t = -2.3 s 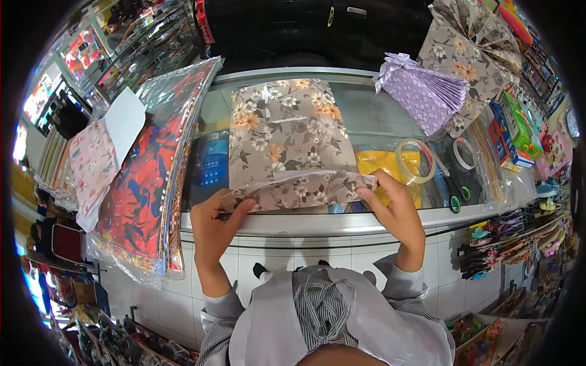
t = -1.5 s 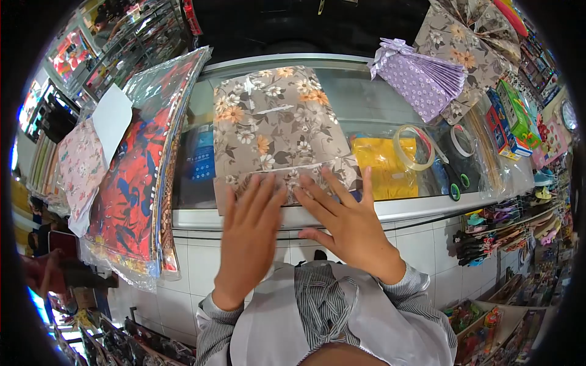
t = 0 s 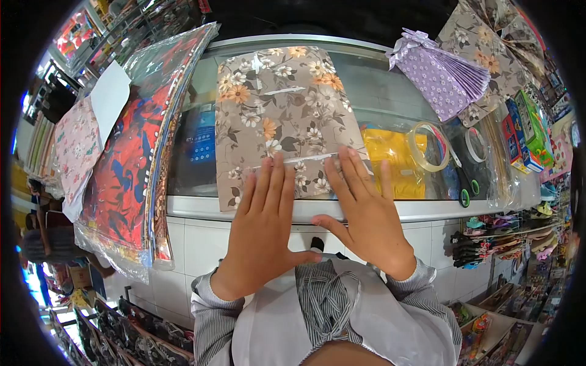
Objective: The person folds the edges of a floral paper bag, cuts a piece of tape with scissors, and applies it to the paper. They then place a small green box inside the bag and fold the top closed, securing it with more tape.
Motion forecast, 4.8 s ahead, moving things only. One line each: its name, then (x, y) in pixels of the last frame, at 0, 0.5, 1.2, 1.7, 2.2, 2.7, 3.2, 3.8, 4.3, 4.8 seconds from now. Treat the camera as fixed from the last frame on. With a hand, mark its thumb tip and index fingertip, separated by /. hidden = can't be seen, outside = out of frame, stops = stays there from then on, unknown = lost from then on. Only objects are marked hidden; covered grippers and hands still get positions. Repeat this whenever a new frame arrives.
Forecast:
brown floral paper bag: (287, 122) (286, 119) (282, 117) (284, 116) (285, 115) (286, 119) (287, 128) (295, 131) (291, 125) (283, 123)
stack of plastic-wrapped gift paper: (130, 156) (130, 156) (130, 156) (130, 156) (130, 156) (130, 156) (122, 156) (125, 141) (128, 155) (128, 155)
left hand: (318, 258)/(290, 168) (321, 254)/(296, 159) (304, 203)/(296, 155) (304, 199)/(296, 157) (298, 197)/(298, 156) (213, 225)/(203, 209) (130, 245)/(125, 221) (124, 242)/(115, 225) (229, 232)/(224, 205) (286, 194)/(286, 160)
right hand: (313, 220)/(337, 163) (310, 216)/(323, 161) (309, 217)/(320, 163) (310, 217)/(320, 162) (310, 217)/(320, 162) (310, 215)/(321, 165) stops

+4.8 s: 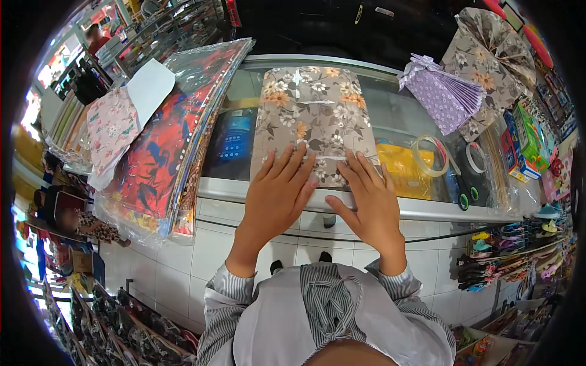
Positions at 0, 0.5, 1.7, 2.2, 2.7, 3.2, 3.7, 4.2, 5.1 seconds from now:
left hand: (311, 182)/(313, 155) (312, 183)/(312, 154) (309, 181)/(311, 155) (297, 179)/(287, 150) (312, 190)/(300, 157) (303, 184)/(277, 144) (284, 172)/(281, 140) (284, 193)/(279, 150) (343, 214)/(319, 179)
right hand: (329, 199)/(343, 164) (330, 195)/(344, 162) (330, 195)/(344, 163) (332, 196)/(347, 162) (305, 223)/(321, 167) (326, 210)/(353, 158) (328, 202)/(340, 164) (340, 182)/(353, 149) (338, 206)/(350, 181)

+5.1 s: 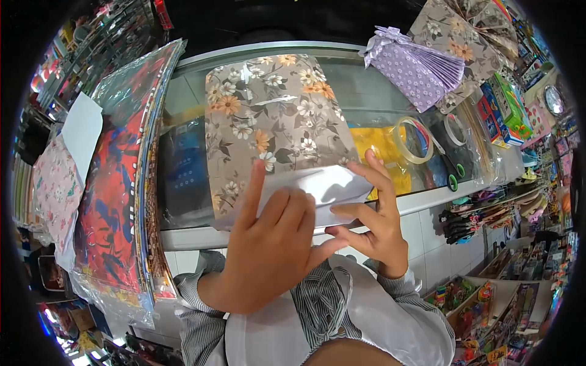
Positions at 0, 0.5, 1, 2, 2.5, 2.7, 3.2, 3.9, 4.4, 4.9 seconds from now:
brown floral paper bag: (279, 135) (280, 143) (283, 139) (288, 143) (281, 146) (279, 145) (278, 139) (289, 132) stops
left hand: (338, 245)/(300, 208) (342, 278)/(333, 213) (351, 268)/(339, 210) (335, 266)/(328, 219) (255, 253)/(215, 206) (265, 250)/(222, 199) (273, 266)/(232, 189) (276, 233)/(260, 175) (253, 220)/(257, 182) (263, 232)/(275, 196)
right hand: (327, 230)/(338, 203) (349, 232)/(366, 173) (358, 226)/(365, 173) (332, 239)/(335, 177) (323, 242)/(328, 185) (300, 270)/(288, 228) (276, 279)/(256, 223) (327, 224)/(331, 156) (310, 221)/(325, 154) (330, 224)/(317, 179)

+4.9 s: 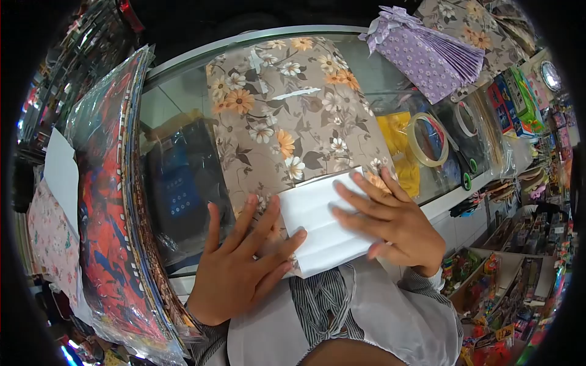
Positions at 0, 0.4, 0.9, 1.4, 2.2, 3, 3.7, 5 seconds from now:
brown floral paper bag: (296, 146) (304, 150) (304, 156) (301, 157) (303, 150) (295, 144) (300, 149) (308, 148)
left hand: (285, 266)/(293, 227) (286, 273)/(280, 240) (292, 258)/(283, 239) (294, 230)/(288, 193) (316, 256)/(312, 227) (317, 267)/(312, 229) (323, 275)/(309, 228) (299, 243)/(288, 224)
right hand: (356, 252)/(338, 203) (386, 254)/(383, 214) (384, 237)/(383, 218) (369, 198)/(363, 166) (363, 226)/(365, 209) (345, 253)/(339, 220) (363, 254)/(371, 198) (352, 246)/(333, 233)

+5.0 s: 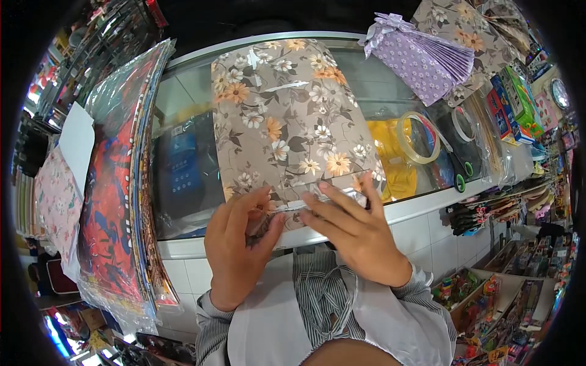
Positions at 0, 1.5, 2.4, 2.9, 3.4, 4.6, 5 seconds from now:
left hand: (278, 218)/(267, 196) (302, 248)/(290, 201) (329, 259)/(305, 201) (329, 250)/(334, 194) (324, 247)/(330, 195) (339, 250)/(327, 191) (340, 241)/(330, 188)
right hand: (331, 230)/(312, 214) (302, 264)/(303, 210) (363, 235)/(377, 197) (390, 210)/(400, 185) (394, 192)/(400, 164) (430, 170)/(428, 154) (440, 162)/(432, 151)

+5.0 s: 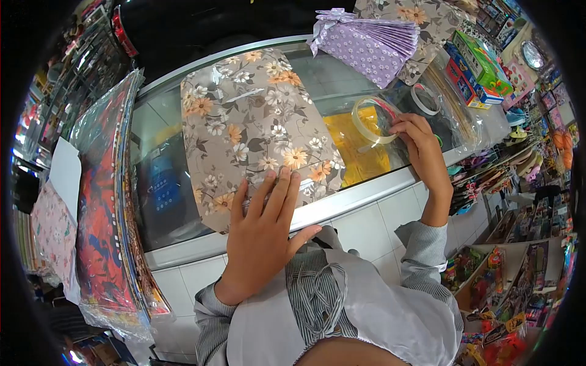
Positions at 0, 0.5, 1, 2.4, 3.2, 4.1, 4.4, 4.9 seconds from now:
roll of clear tape: (376, 120) (361, 135) (322, 168) (321, 215) (308, 253) (376, 259) (398, 260) (419, 272)
left hand: (315, 229)/(293, 178) (309, 216)/(287, 167) (308, 220)/(281, 169) (289, 223)/(277, 193) (320, 257)/(312, 239) (379, 262)/(380, 247) (395, 270)/(398, 254) (408, 280)/(414, 266)
right hand: (406, 138)/(394, 129) (388, 156)/(383, 147) (364, 194)/(350, 187) (349, 220)/(348, 195) (334, 247)/(331, 218) (388, 251)/(389, 235) (404, 253)/(406, 236) (422, 262)/(426, 250)

